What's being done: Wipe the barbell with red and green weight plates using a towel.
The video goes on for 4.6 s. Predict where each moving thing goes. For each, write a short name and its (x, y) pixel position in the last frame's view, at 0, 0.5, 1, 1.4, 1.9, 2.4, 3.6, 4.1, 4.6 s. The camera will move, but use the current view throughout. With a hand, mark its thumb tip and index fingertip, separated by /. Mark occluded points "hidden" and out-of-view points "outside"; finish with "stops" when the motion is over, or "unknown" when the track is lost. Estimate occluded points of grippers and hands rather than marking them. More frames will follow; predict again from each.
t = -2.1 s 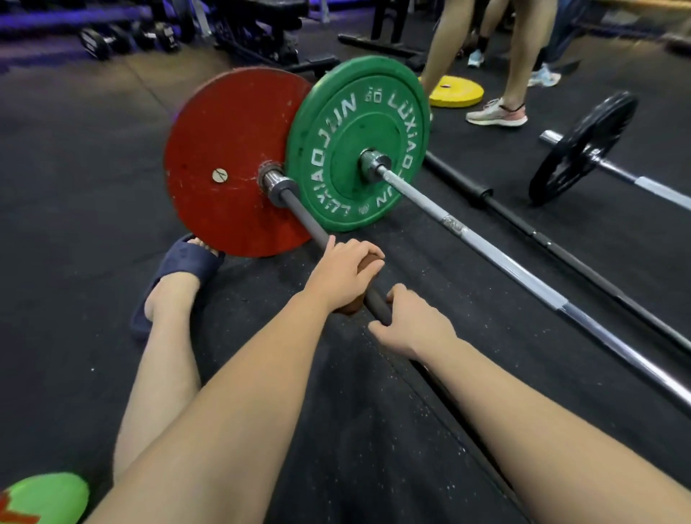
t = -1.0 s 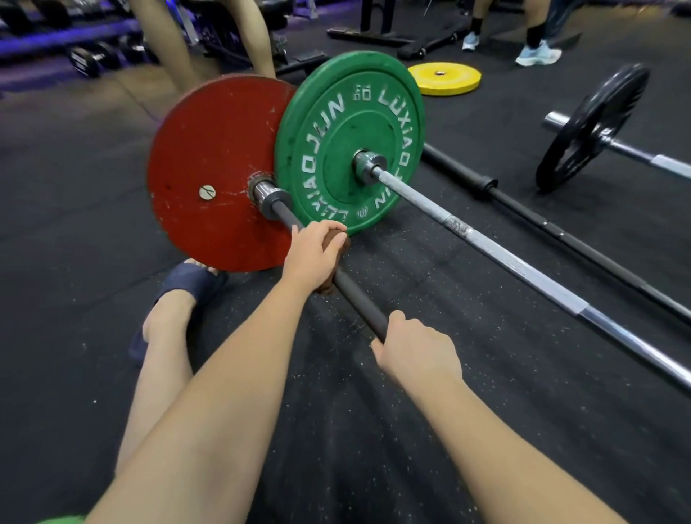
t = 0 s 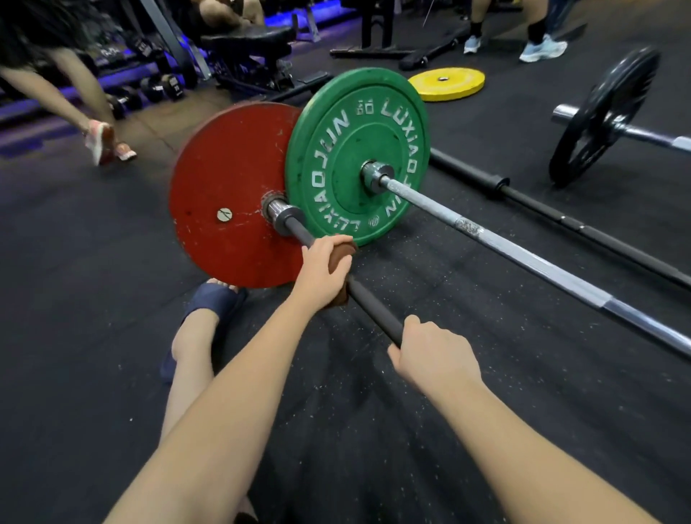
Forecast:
brown towel: (341, 270) (319, 229) (313, 238) (342, 260) (367, 306) (302, 267) (318, 272) (308, 269) (311, 273)
left hand: (348, 256)/(352, 241) (320, 222)/(322, 213) (314, 224)/(317, 213) (346, 256)/(347, 240) (368, 294)/(376, 274) (277, 238)/(279, 247) (309, 257)/(305, 246) (301, 251)/(292, 238) (302, 255)/(297, 241)
right hand: (392, 339)/(413, 339) (394, 340)/(415, 340) (391, 341)/(409, 342) (399, 343)/(408, 337) (411, 347)/(410, 333) (387, 339)/(407, 320) (380, 332)/(404, 330) stops

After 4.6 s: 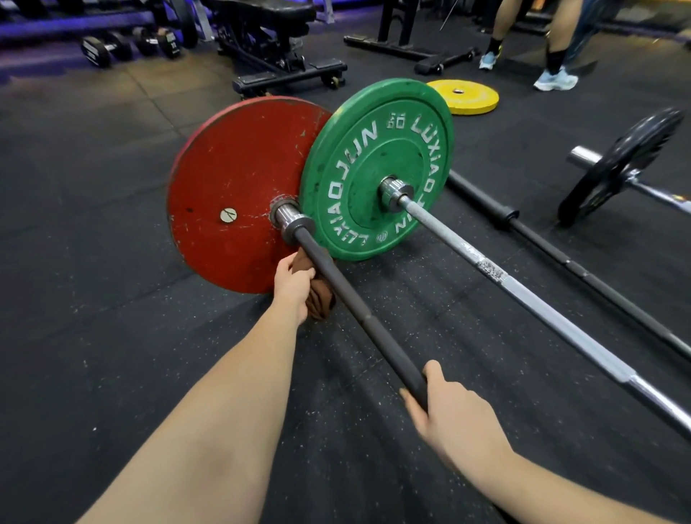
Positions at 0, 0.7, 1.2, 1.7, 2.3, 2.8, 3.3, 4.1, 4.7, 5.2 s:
brown towel: (317, 292) (328, 295) (339, 314) (347, 331) (346, 324) (362, 346) (387, 399) (377, 390) (393, 423) (407, 422)
left hand: (311, 272)/(306, 255) (317, 278)/(311, 261) (324, 292)/(320, 276) (337, 314)/(330, 295) (336, 307)/(330, 288) (345, 323)/(344, 305) (375, 366)/(370, 343) (366, 356)/(362, 336) (384, 386)/(382, 366) (394, 395)/(397, 373)
right hand: (400, 386)/(427, 386) (403, 386)/(429, 385) (402, 386)/(428, 386) (403, 390)/(428, 387) (433, 428)/(441, 397) (430, 428)/(441, 399) stops

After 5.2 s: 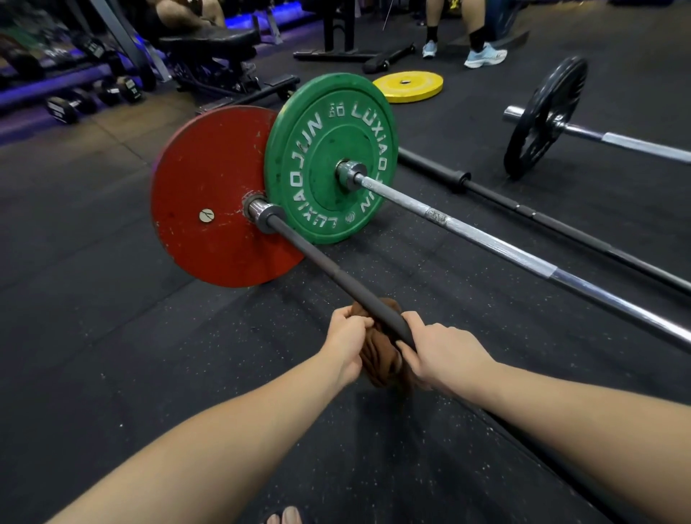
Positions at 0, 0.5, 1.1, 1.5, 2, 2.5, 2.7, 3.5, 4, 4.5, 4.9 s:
brown towel: (381, 346) (379, 345) (363, 337) (365, 349) (411, 384) (424, 404) (392, 368) (419, 412) (430, 398) (464, 421) (432, 415)
left hand: (367, 327)/(367, 309) (367, 326)/(365, 309) (351, 316)/(347, 300) (354, 327)/(348, 309) (390, 344)/(384, 331) (403, 365)/(395, 349) (371, 337)/(364, 320) (425, 389)/(422, 375) (443, 331)/(435, 322) (437, 339)/(435, 329) (456, 388)/(427, 344)
right hand: (397, 339)/(406, 322) (397, 338)/(406, 321) (397, 332)/(422, 329) (455, 408)/(482, 381) (475, 404)/(497, 396) (479, 404)/(498, 394) (479, 404)/(498, 393) (397, 452)/(481, 424) (414, 397)/(451, 386) (450, 404)/(484, 411) (420, 392)/(456, 394)

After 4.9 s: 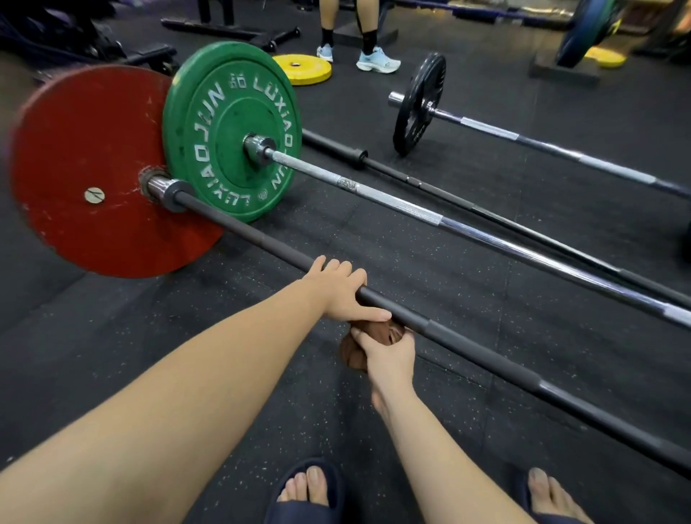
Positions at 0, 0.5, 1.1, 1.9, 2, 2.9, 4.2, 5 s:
brown towel: (369, 340) (379, 329) (389, 331) (426, 354) (459, 368) (490, 389) (548, 420) outside
left hand: (385, 314)/(356, 288) (363, 300)/(358, 288) (379, 295)/(355, 289) (378, 283)/(357, 285) (378, 278)/(354, 280) (525, 372)/(495, 360) (525, 365)/(504, 354) outside/(674, 445)
right hand: (357, 324)/(385, 320) (366, 325)/(394, 319) (376, 330)/(399, 319) (415, 356)/(436, 341) (443, 371)/(464, 356) (478, 380)/(502, 370) (536, 422)/(566, 409) (689, 488)/outside

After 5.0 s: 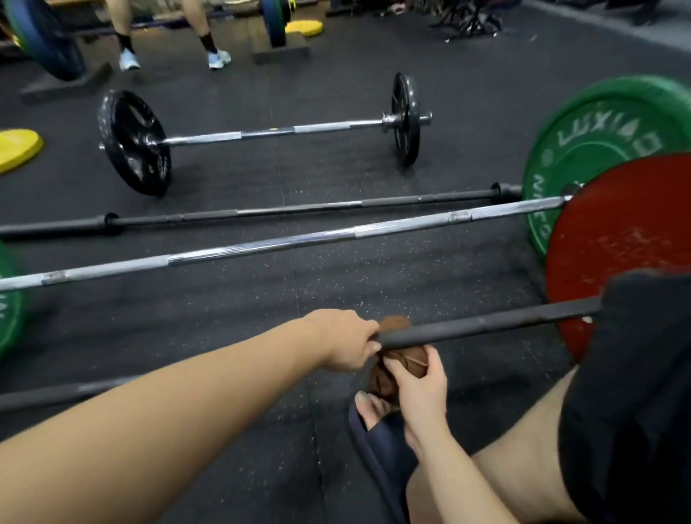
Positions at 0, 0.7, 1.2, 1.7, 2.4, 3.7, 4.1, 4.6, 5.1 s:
brown towel: (397, 360) (408, 357) (463, 362) (511, 352) (533, 342) (518, 336) (506, 333) (545, 324) (576, 354)
left hand: (377, 340)/(369, 335) (361, 344)/(367, 338) (398, 350)/(384, 333) (396, 346)/(400, 324) (419, 334)/(404, 334) (429, 330)/(394, 341) (461, 325)/(442, 329) (459, 328)/(434, 324) (461, 326)/(437, 323)
right hand: (386, 357)/(405, 339) (399, 350)/(423, 334) (449, 352)/(479, 340) (493, 343)/(519, 332) (524, 340)/(545, 328) (521, 335)/(542, 321) (505, 338)/(528, 320) (546, 327)/(577, 317) (583, 331)/(602, 330)

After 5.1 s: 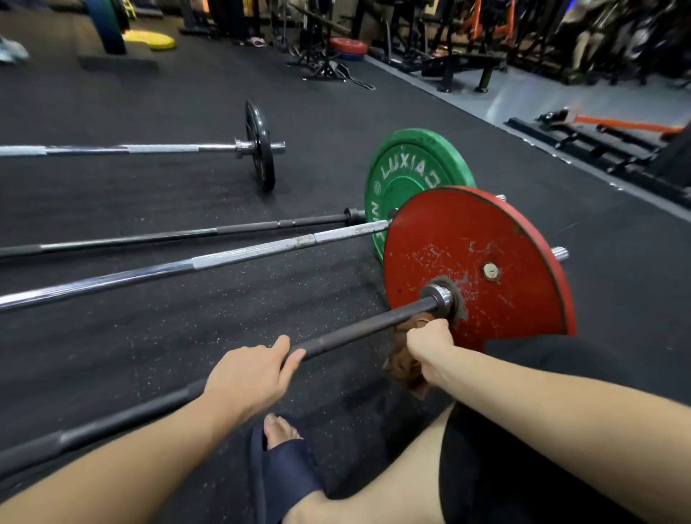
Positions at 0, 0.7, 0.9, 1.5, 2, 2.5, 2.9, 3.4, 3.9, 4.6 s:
brown towel: (406, 354) (414, 328) (426, 320) (417, 323) (395, 338) (365, 350) (329, 379) (372, 345) (363, 350) (353, 363)
left hand: (301, 350)/(281, 352) (302, 350)/(281, 355) (302, 353)/(281, 356) (302, 351)/(281, 359) (303, 351)/(279, 362) (303, 351)/(279, 360) (302, 351)/(278, 360) (300, 349)/(280, 359) (248, 358)/(240, 382) (238, 359)/(230, 386)
right hand: (408, 333)/(423, 330) (411, 326)/(420, 309) (426, 316)/(447, 304) (413, 316)/(435, 309) (399, 322)/(416, 319) (368, 334)/(384, 330) (321, 384)/(338, 366) (362, 336)/(387, 329) (363, 338)/(375, 331) (343, 353)/(366, 339)

